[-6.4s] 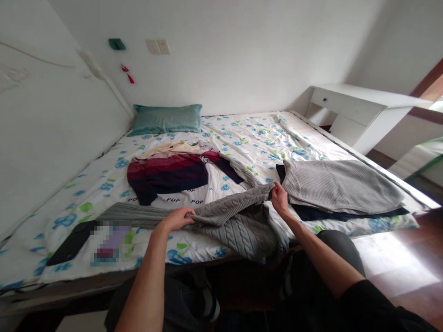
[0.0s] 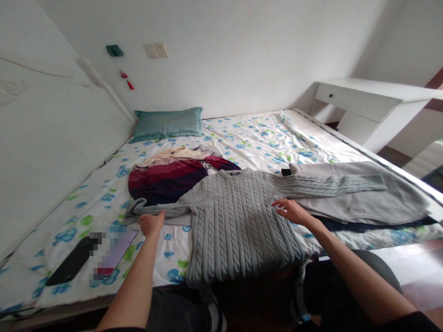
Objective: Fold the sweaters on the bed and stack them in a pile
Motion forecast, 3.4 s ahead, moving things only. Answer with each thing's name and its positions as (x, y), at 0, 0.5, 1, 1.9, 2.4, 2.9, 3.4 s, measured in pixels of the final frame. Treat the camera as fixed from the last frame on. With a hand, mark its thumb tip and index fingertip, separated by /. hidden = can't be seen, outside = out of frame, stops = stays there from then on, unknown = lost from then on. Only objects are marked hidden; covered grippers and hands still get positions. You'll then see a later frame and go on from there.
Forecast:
right hand: (278, 210)/(272, 207) (276, 211)/(270, 209) (278, 214)/(272, 212) (275, 214)/(268, 208) (269, 204)/(270, 202) (285, 180)/(286, 174) (277, 199)/(271, 191)

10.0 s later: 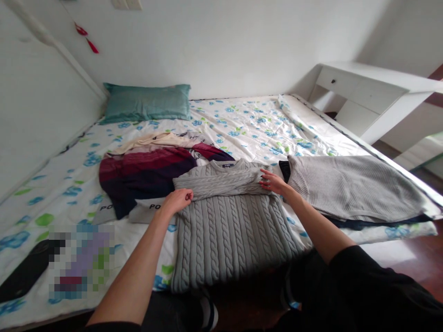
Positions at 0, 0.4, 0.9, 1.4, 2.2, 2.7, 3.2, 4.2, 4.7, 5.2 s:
gray cable-knit sweater: (230, 218) (231, 219) (230, 218) (229, 218) (233, 216) (229, 216) (238, 244) (236, 240) (237, 230) (238, 222)
left hand: (188, 201)/(190, 201) (187, 201)/(190, 200) (181, 192)/(180, 188) (187, 188)/(183, 186) (189, 182)/(185, 182) (183, 170)/(180, 166) (171, 254)/(177, 243) (194, 227)/(188, 225) unknown
right hand: (262, 176)/(260, 169) (266, 170)/(263, 168) (267, 179)/(271, 173) (261, 175)/(264, 170) (261, 172)/(265, 168) (264, 164)/(267, 159) (294, 210)/(294, 207) (282, 211)/(281, 209) unknown

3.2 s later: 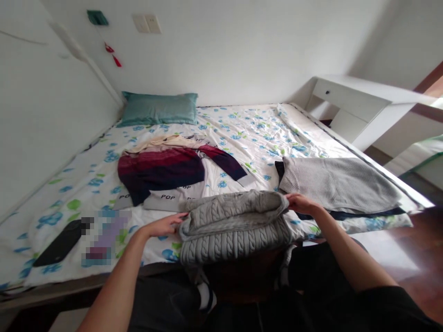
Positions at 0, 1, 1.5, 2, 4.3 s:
gray cable-knit sweater: (235, 226) (234, 225) (235, 218) (236, 212) (236, 212)
left hand: (180, 231)/(185, 224) (199, 211)/(194, 211) unknown
right hand: (284, 201)/(284, 198) (274, 202)/(275, 202) unknown

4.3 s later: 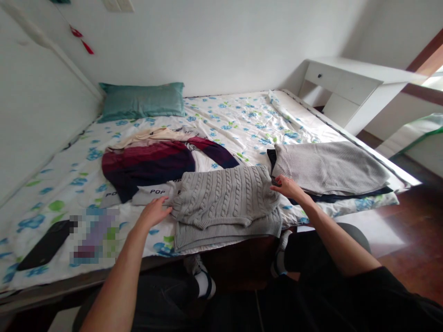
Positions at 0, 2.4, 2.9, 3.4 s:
gray cable-knit sweater: (227, 203) (227, 200) (226, 170) (228, 185)

